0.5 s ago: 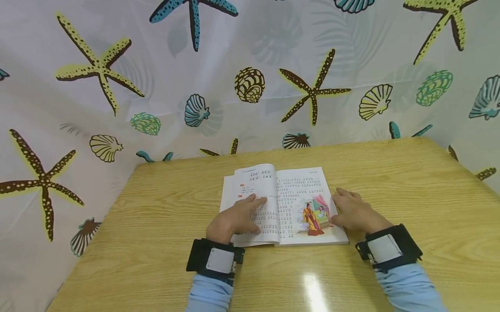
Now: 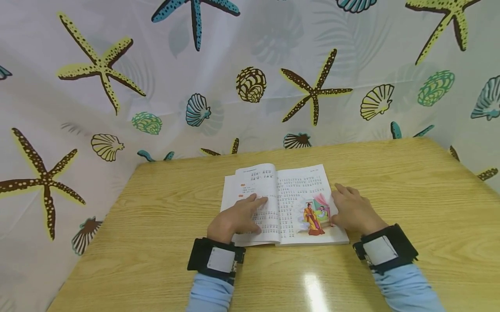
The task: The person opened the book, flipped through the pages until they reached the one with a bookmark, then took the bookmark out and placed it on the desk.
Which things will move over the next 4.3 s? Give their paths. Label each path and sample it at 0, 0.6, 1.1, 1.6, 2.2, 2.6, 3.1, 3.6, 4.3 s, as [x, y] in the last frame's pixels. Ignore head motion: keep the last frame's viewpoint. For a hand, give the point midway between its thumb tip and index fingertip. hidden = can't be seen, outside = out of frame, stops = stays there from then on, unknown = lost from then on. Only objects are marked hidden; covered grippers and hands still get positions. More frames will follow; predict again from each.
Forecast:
right hand: [328, 204] [320, 195] [283, 216] [278, 222] [278, 223] [282, 218] [319, 212] [327, 207] [327, 206]

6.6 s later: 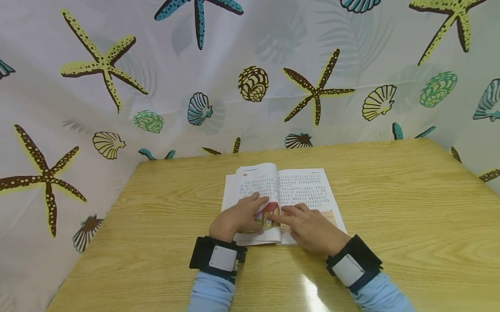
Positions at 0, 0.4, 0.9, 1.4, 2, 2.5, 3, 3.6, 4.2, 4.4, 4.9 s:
left hand: [268, 212] [268, 212] [268, 211] [268, 212] [268, 211] [269, 211] [270, 212] [256, 182] [267, 211] stops
right hand: [281, 218] [303, 216] [326, 212] [333, 207] [329, 199] [317, 193] [284, 219] [283, 220] [283, 221] [283, 221] [303, 215]

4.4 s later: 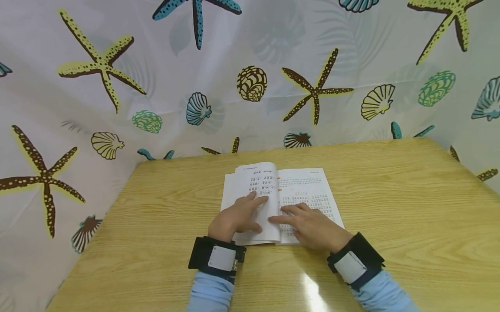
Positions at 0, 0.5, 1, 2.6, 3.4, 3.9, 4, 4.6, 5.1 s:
right hand: [282, 221] [302, 215] [324, 211] [330, 207] [273, 217] [275, 222] [275, 221] [277, 220] [295, 216]

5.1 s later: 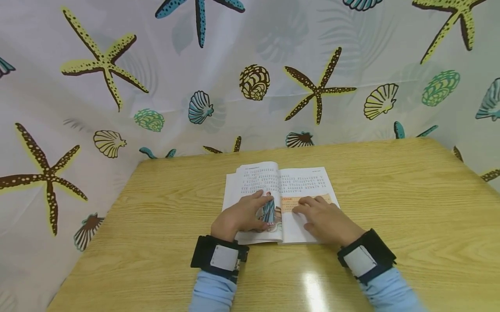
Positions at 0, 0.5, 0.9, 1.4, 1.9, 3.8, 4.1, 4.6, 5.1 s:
right hand: [297, 215] [326, 210] [328, 210] [334, 206] [331, 201] [279, 220] [283, 217] [321, 210] [332, 206]

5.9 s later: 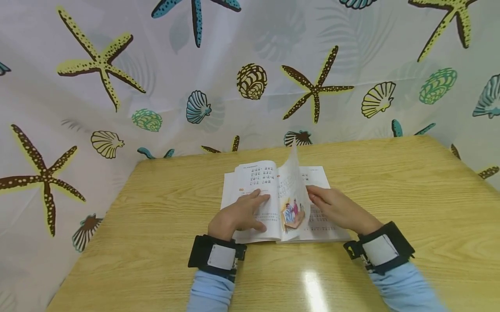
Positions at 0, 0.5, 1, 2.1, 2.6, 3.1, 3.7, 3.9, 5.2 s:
right hand: [302, 192] [279, 221] [280, 220] [324, 202] [302, 188] [274, 218] [278, 219] [287, 215] [299, 188]

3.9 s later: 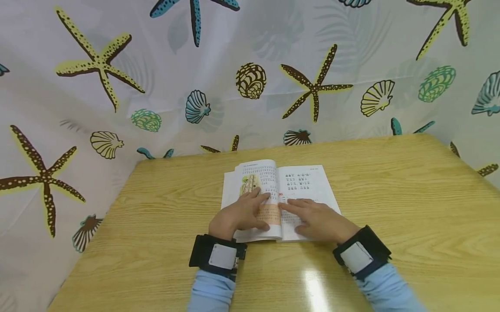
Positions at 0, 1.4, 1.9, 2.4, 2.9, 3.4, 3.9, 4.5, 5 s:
left hand: [270, 208] [269, 207] [260, 188] [269, 202] [268, 207] [268, 207] unknown
right hand: [287, 214] [299, 187] [276, 221] [279, 219] [316, 205] [330, 204] [328, 195] [314, 193] [271, 219]

